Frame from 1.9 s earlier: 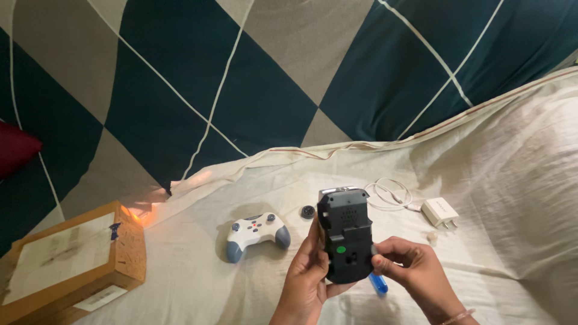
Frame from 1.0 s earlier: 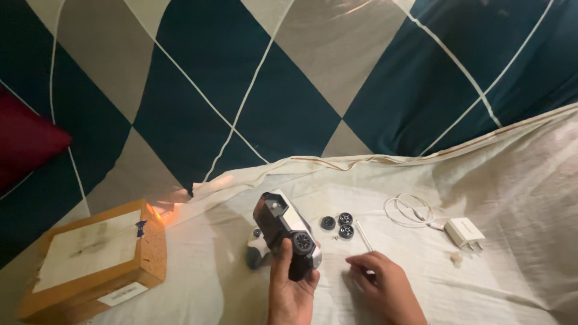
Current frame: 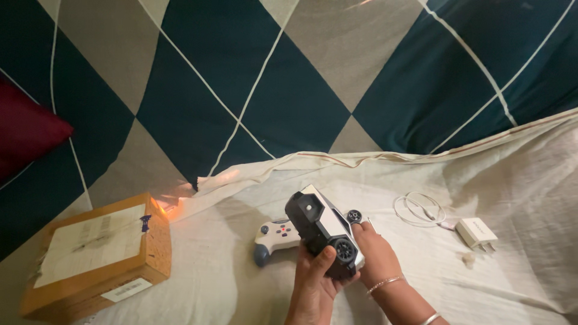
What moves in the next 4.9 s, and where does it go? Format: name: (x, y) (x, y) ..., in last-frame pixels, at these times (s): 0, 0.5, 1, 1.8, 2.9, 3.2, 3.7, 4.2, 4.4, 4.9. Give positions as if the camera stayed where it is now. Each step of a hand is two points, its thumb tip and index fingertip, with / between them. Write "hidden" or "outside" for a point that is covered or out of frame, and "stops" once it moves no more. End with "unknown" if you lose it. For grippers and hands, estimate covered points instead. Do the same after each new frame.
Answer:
black and white toy car: (323, 232) (328, 232) (331, 234) (348, 252) (353, 268) (353, 264) (349, 267) (356, 277) (357, 276) (353, 272)
left hand: (328, 248)/(326, 227) (333, 253)/(328, 225) (338, 254)/(331, 223) (374, 269)/(341, 246) (280, 233)/(258, 226) (311, 237)/(274, 223) (349, 308)/(344, 239) (362, 301)/(353, 251) (359, 304)/(349, 255) (369, 292)/(342, 249)
right hand: (358, 257)/(350, 227) (347, 246)/(346, 231) (353, 251)/(353, 242) (387, 239)/(369, 239) (372, 264)/(367, 252) (371, 260)/(369, 250) (346, 288)/(359, 225) (396, 252)/(392, 243) (378, 253)/(376, 245) (363, 247)/(358, 241)

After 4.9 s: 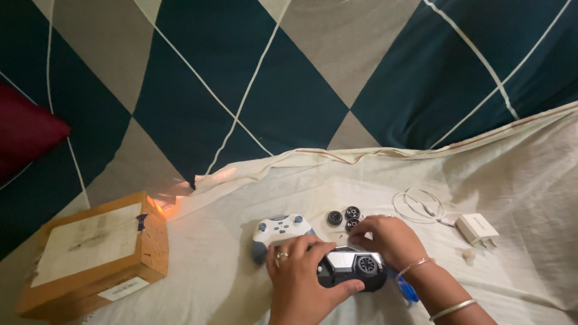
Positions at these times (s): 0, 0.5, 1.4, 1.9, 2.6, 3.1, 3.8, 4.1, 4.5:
black and white toy car: (346, 268) (349, 269) (352, 275) stops
left hand: (361, 288)/(335, 246) (368, 284)/(356, 256) (364, 283)/(358, 260) stops
right hand: (357, 243)/(352, 238) (355, 244)/(356, 237) (378, 265)/(368, 258) (373, 271)/(353, 227) (375, 276)/(343, 232) (376, 275)/(340, 227) (363, 276)/(341, 226) (364, 273)/(348, 229) (368, 273)/(355, 241)

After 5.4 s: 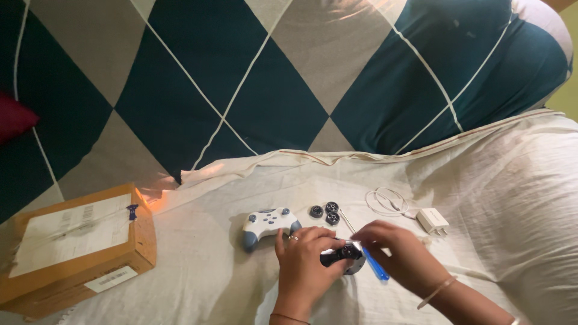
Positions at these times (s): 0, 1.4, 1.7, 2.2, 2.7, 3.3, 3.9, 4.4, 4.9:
black and white toy car: (340, 257) (352, 255) stops
blue-handled screwdriver: (367, 252) (439, 192) (441, 191) (434, 191) (436, 192) (434, 197) (438, 196) (446, 193) (444, 196)
left hand: (349, 265)/(343, 246) (369, 265)/(355, 240) stops
right hand: (368, 249)/(357, 241) (393, 215)/(394, 208) (393, 213)/(396, 207) (392, 215)/(395, 209) (391, 215)/(394, 209) (391, 223)/(394, 194) (390, 225)/(398, 194) (392, 220)/(389, 193) (388, 223)/(393, 200)

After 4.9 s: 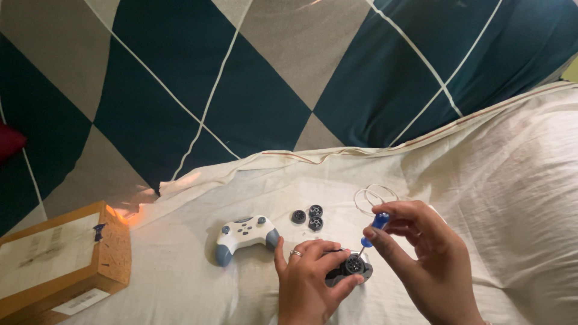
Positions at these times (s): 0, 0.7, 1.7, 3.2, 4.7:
black and white toy car: (343, 269) (343, 269) (343, 268) (319, 253) (331, 254)
blue-handled screwdriver: (371, 235) (366, 241) (365, 242) (366, 248) (366, 239)
left hand: (361, 283)/(349, 253) (360, 283)/(348, 253) (361, 283)/(349, 252) (363, 258)/(362, 230) (336, 259)/(318, 233)
right hand: (371, 236)/(377, 210) (371, 241)/(360, 216) (367, 253)/(363, 236) (348, 248)/(373, 245) (355, 270)/(364, 240)

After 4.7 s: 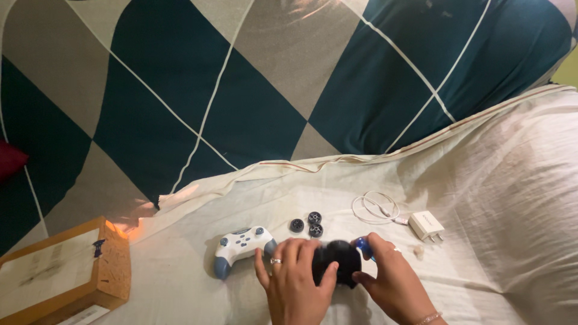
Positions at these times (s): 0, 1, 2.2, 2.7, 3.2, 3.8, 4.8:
black and white toy car: (329, 263) (338, 279) (340, 280) (342, 285) (339, 289) stops
blue-handled screwdriver: (363, 246) (384, 235) (372, 234) (366, 258) (357, 273) (356, 270) (349, 286)
left hand: (334, 267)/(315, 242) (353, 289)/(337, 261) (357, 295)/(343, 266) (355, 300)/(344, 277) (355, 300)/(343, 280) stops
right hand: (353, 278)/(361, 247) (395, 225)/(379, 221) (376, 224)/(372, 211) (360, 254)/(362, 245) (351, 270)/(366, 257) (362, 269)/(362, 258) (354, 273)/(347, 267)

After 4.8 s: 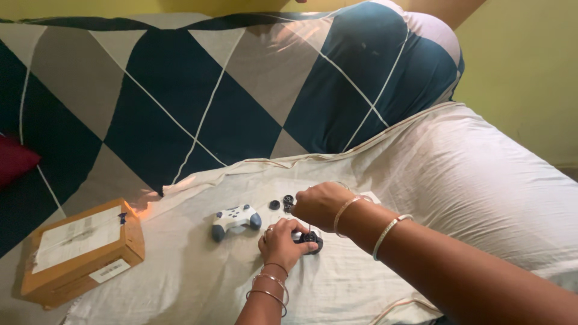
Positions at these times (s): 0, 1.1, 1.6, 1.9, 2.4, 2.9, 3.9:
right hand: (313, 217)/(308, 215) (312, 220)/(310, 216) (311, 216)/(312, 216) (320, 221)/(309, 214) (318, 215)/(318, 214) (313, 223)/(314, 215) (307, 229)/(314, 222)

